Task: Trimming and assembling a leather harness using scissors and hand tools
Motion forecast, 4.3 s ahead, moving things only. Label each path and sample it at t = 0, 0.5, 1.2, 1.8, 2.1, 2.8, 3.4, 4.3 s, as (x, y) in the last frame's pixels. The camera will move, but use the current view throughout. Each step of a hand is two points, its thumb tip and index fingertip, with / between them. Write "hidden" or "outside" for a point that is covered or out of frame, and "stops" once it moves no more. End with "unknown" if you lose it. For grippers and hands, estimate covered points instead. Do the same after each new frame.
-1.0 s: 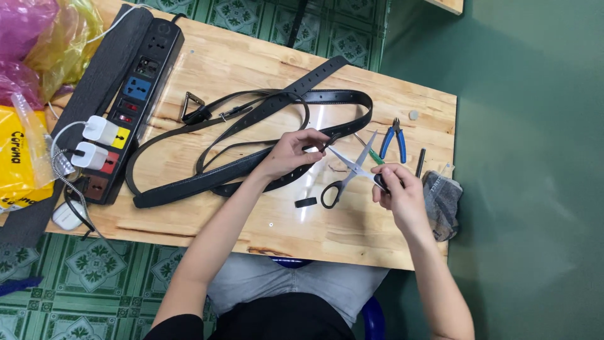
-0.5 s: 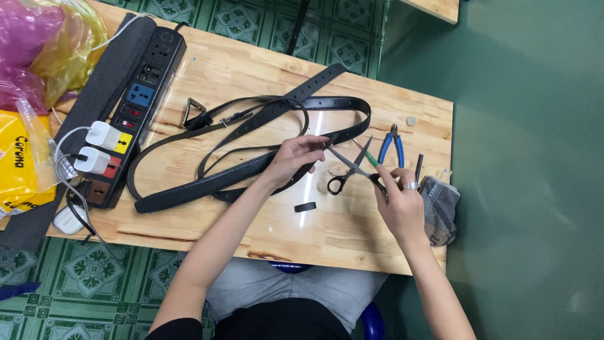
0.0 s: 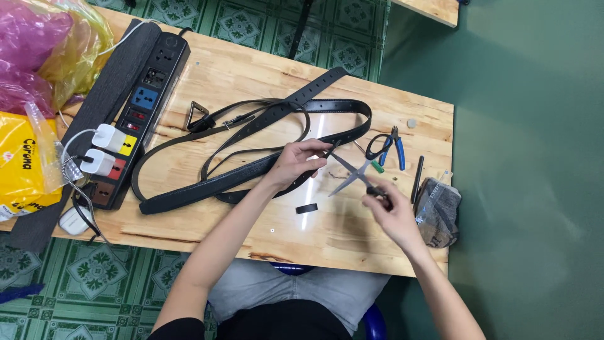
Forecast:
wide black leather strap: (316, 159) (318, 161) (316, 160) (319, 161) (320, 167) (317, 156) (320, 175) (314, 156)
left hand: (327, 164)/(331, 147) (329, 164)/(333, 149) (329, 165)/(333, 150) (331, 168)/(333, 149) (330, 172)/(336, 156) (328, 161)/(328, 144) (329, 178)/(336, 163) (328, 161)/(329, 146)
right hand: (365, 199)/(367, 178) (382, 184)/(367, 180) (370, 193)/(366, 208) (374, 192)/(386, 175) (386, 181)/(390, 170) (363, 197)/(368, 182) (384, 177)/(385, 181) (358, 189)/(361, 179)

